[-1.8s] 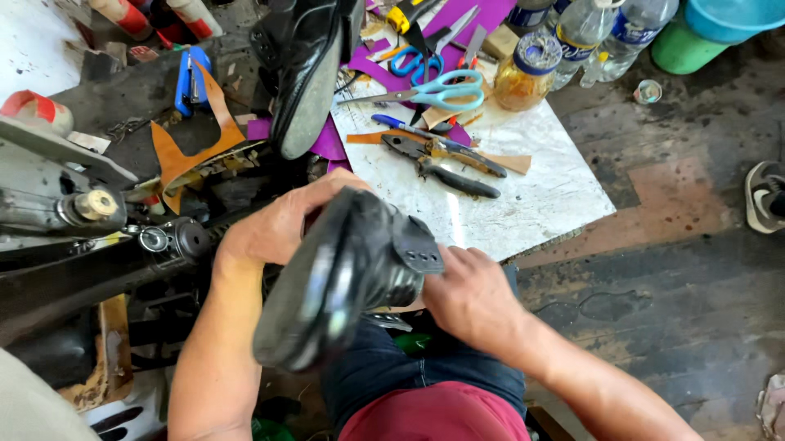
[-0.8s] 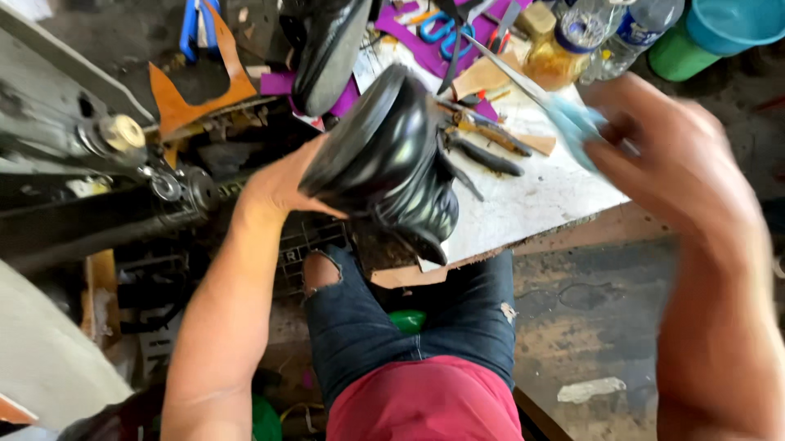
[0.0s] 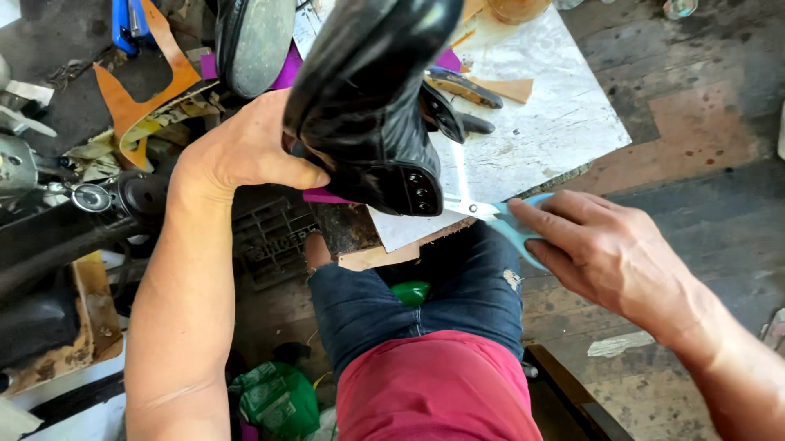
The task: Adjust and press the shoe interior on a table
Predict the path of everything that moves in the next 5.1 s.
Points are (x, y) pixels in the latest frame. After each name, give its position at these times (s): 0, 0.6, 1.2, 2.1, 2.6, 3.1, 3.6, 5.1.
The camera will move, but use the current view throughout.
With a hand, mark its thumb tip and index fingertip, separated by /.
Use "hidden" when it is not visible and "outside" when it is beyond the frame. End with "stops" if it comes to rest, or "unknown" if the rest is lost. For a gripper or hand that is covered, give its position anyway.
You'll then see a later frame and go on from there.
black leather shoe: (374, 104) (392, 110) (390, 115) (389, 114) (392, 114) (263, 113) (224, 200) (518, 347)
light blue scissors: (497, 214) (496, 213) (495, 214) (520, 223) (495, 215) (568, 193) (377, 26) (380, 52)
left hand: (323, 183)/(340, 142) (326, 181)/(348, 133) (329, 182)/(348, 132) (324, 179)/(333, 137) (327, 180)/(345, 132) (316, 199)/(348, 112) (273, 239)/(283, 141) (411, 364)/(407, 268)
right hand: (528, 245)/(513, 206) (556, 227)/(501, 203) (549, 228)/(488, 204) (555, 249)/(534, 215) (531, 235)/(496, 204) (593, 229)/(575, 183) (397, 37)/(400, 32) (470, 309)/(446, 243)

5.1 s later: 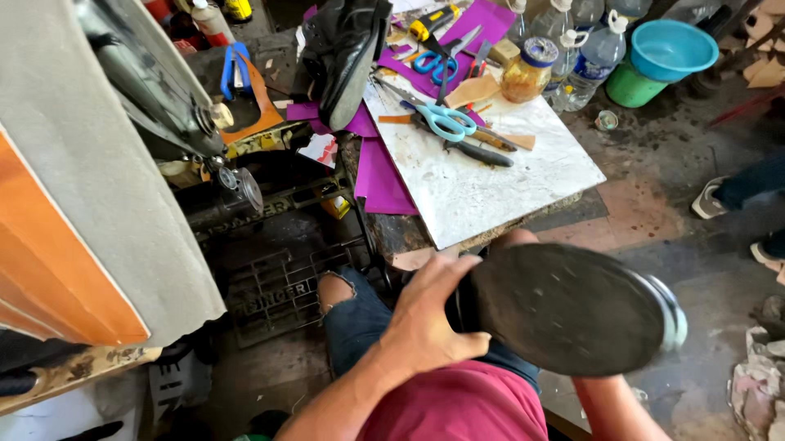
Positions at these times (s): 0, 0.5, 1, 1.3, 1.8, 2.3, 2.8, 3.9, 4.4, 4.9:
black leather shoe: (570, 309) (423, 137) (402, 167) (416, 164) (424, 163) (424, 183) (321, 247) (356, 219) (475, 208) (569, 155)
left hand: (482, 337)/(476, 257) (429, 228)/(430, 183) (414, 235)/(401, 197) (436, 235)/(411, 192) (458, 246)/(399, 185) (439, 269)/(393, 203) (386, 300)/(382, 280) (396, 302)/(382, 245) (411, 242)/(449, 248) (465, 189)/(503, 130)
right hand: (527, 288)/(503, 240) (532, 255)/(520, 248) (507, 248)/(509, 234) (505, 240)/(506, 256) (496, 229)/(494, 240) (484, 233)/(478, 237) (460, 298)/(449, 262) (475, 262)/(473, 244) (561, 325)/(524, 289) (492, 182)/(505, 169)

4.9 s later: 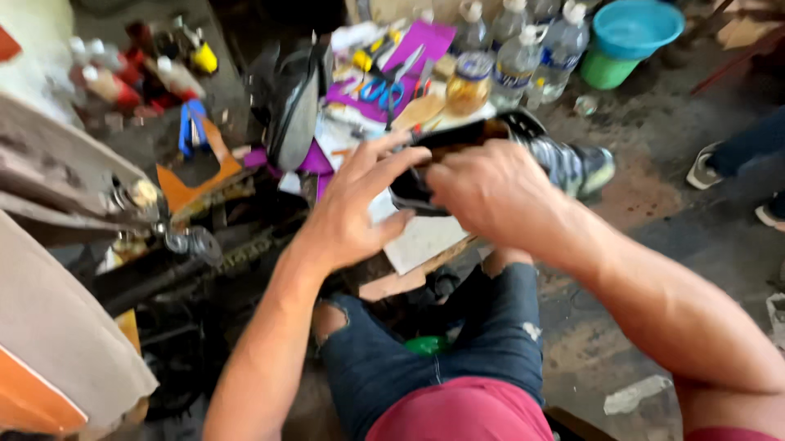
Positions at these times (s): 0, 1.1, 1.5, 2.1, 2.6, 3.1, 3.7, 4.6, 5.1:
black leather shoe: (503, 162) (444, 171) (444, 173) (452, 171) (455, 175) (437, 190) (435, 193) (436, 182) (434, 199)
left hand: (405, 211)/(424, 151) (407, 208)/(385, 203) (409, 198)/(393, 195) (405, 203)/(382, 200) (418, 193)/(405, 188) (419, 202)/(416, 192) (409, 184)/(417, 180) (410, 169)/(414, 170) (410, 173)/(414, 186)
right hand: (434, 198)/(444, 184) (411, 209)/(433, 201) (416, 204)/(444, 200) (538, 162)/(557, 137) (503, 152)/(540, 115) (426, 167)/(450, 143) (425, 175)/(449, 137) (418, 209)/(424, 172) (425, 207)/(436, 166)

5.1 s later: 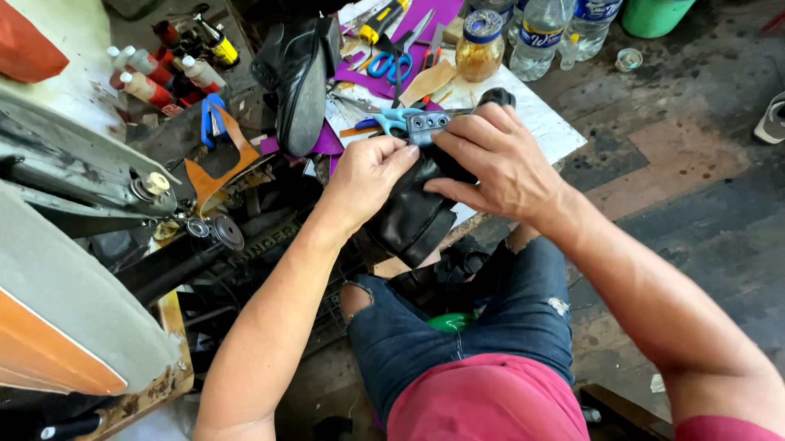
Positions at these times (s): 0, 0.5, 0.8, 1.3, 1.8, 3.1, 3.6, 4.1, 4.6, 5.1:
black leather shoe: (435, 174) (438, 173) (443, 175) (446, 177) (447, 179) (443, 164) (447, 165) (443, 167) (448, 172) (454, 178)
left hand: (412, 149)/(417, 162) (419, 150)/(419, 166) (420, 149)/(420, 162) (423, 154)/(420, 169) (423, 153)/(419, 169) (421, 153)/(421, 172) (422, 155)/(425, 167) (424, 155)/(424, 160) (428, 156)/(428, 158) (434, 160)/(435, 164)
right hand: (423, 183)/(432, 139) (430, 189)/(427, 172) (428, 192)/(429, 181) (431, 196)/(434, 190) (437, 197)/(439, 171) (439, 191)/(443, 162) (446, 169)/(439, 162) (435, 194)/(430, 186) (437, 199)/(433, 193) (438, 205)/(436, 202)

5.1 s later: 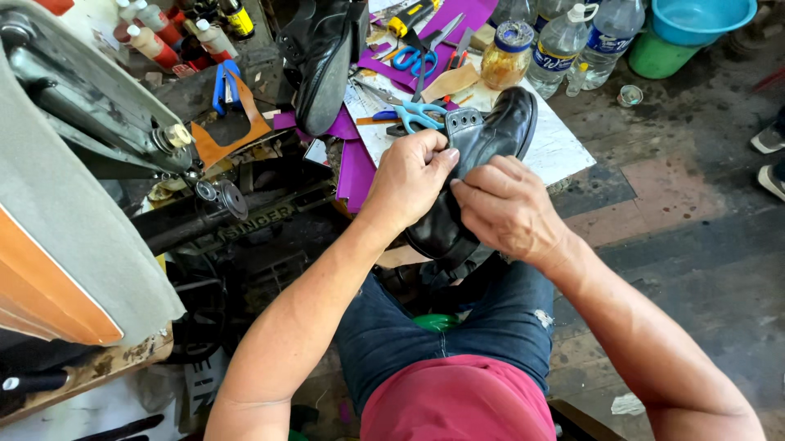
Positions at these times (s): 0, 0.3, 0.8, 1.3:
right hand: (456, 197)/(453, 194) (481, 182)/(466, 183) (451, 209)/(446, 210) (434, 215)/(442, 209)

